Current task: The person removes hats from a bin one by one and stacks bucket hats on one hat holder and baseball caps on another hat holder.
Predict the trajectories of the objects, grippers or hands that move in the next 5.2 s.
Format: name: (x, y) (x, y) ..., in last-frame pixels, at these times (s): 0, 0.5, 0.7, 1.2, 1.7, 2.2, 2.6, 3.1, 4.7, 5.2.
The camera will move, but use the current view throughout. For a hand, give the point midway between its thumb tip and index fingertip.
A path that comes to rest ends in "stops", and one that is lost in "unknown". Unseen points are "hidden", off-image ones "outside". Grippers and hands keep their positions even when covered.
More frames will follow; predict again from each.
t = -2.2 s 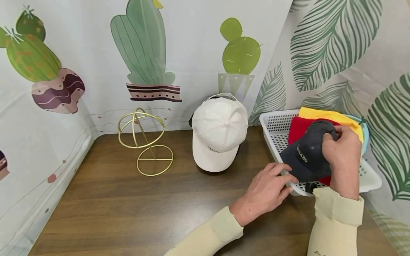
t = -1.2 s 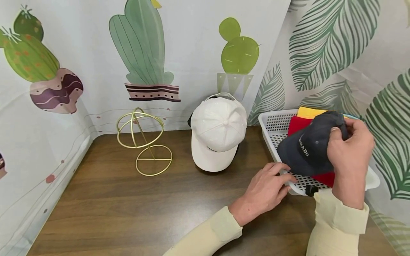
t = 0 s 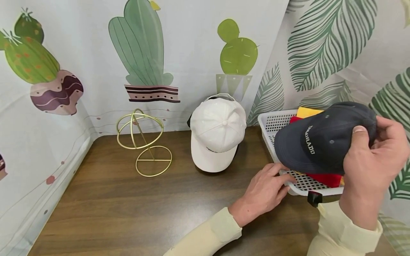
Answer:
dark gray Colorado baseball cap: (324, 139) (325, 142) (324, 144) (317, 147) (312, 149) (308, 151) (302, 155) (291, 159) (272, 162) (257, 150)
left hand: (286, 183) (286, 183) (285, 183) (281, 183) (272, 174) (255, 165) (244, 153) (247, 166) (228, 174) (215, 168)
right hand: (359, 120) (363, 125) (363, 125) (354, 129) (349, 131) (347, 134) (344, 135) (325, 137) (308, 134) (291, 138)

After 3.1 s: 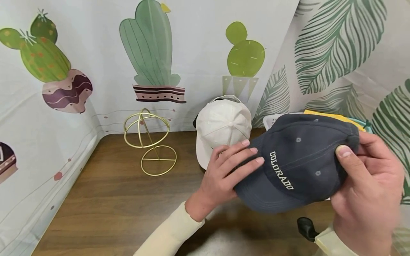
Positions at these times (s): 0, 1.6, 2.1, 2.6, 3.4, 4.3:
dark gray Colorado baseball cap: (299, 161) (279, 163) (265, 151) (255, 139) (245, 128) (251, 124)
left hand: (254, 166) (235, 174) (222, 167) (219, 160) (211, 150) (206, 146)
right hand: (333, 140) (316, 137) (300, 140) unknown

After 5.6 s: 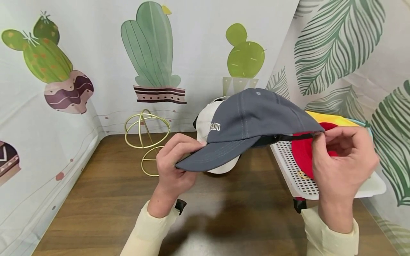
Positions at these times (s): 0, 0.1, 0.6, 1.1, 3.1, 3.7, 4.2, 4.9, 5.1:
dark gray Colorado baseball cap: (251, 127) (251, 127) (253, 131) (254, 137) hidden (257, 171) (239, 162) (235, 148) (232, 147)
left hand: (199, 148) (200, 150) (212, 157) (226, 164) (229, 153) (212, 141) (194, 135) (190, 125) (187, 122)
right hand: (321, 131) (319, 132) (301, 129) (288, 130) unknown

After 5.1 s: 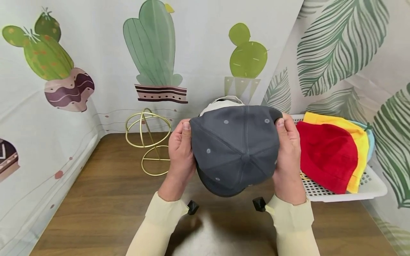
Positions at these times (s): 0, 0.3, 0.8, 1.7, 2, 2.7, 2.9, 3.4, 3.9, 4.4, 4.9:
dark gray Colorado baseball cap: (235, 147) (233, 143) (229, 138) (226, 127) (226, 129) (224, 136) stops
left hand: (189, 122) (188, 118) (189, 118) (192, 109) (193, 110) (195, 116) (196, 113) (196, 114) (196, 121) stops
right hand: (269, 116) (266, 114) (260, 112) (251, 104) (249, 107) (246, 117) (246, 118) (247, 121) (246, 116) (243, 118) (241, 122)

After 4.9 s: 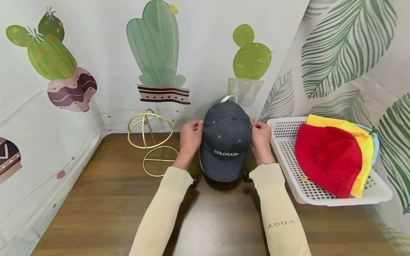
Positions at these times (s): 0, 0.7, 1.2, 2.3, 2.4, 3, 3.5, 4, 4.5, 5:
left hand: (200, 122) (200, 124) (199, 123) (195, 132) (194, 133) (193, 132) (196, 132) (208, 137) (230, 153) (246, 168)
right hand: (243, 124) (245, 124) (245, 124) (249, 129) (249, 129) (253, 128) (258, 124) (271, 120) (291, 115) (309, 113)

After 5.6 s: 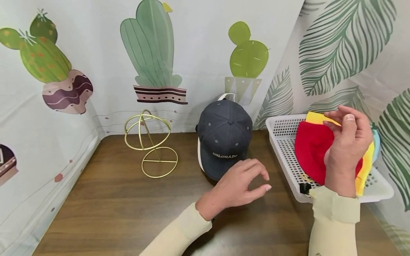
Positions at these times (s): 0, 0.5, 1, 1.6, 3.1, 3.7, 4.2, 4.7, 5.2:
red bucket hat: (317, 152) (317, 152) (317, 152) (324, 153) (318, 153) (321, 150) (326, 149) (333, 147) hidden
left hand: (263, 182) (276, 186) (289, 188) (295, 189) stops
right hand: (337, 110) (346, 114) (347, 124) (345, 132) (334, 136) (337, 131) (344, 129) (348, 124) (346, 121)

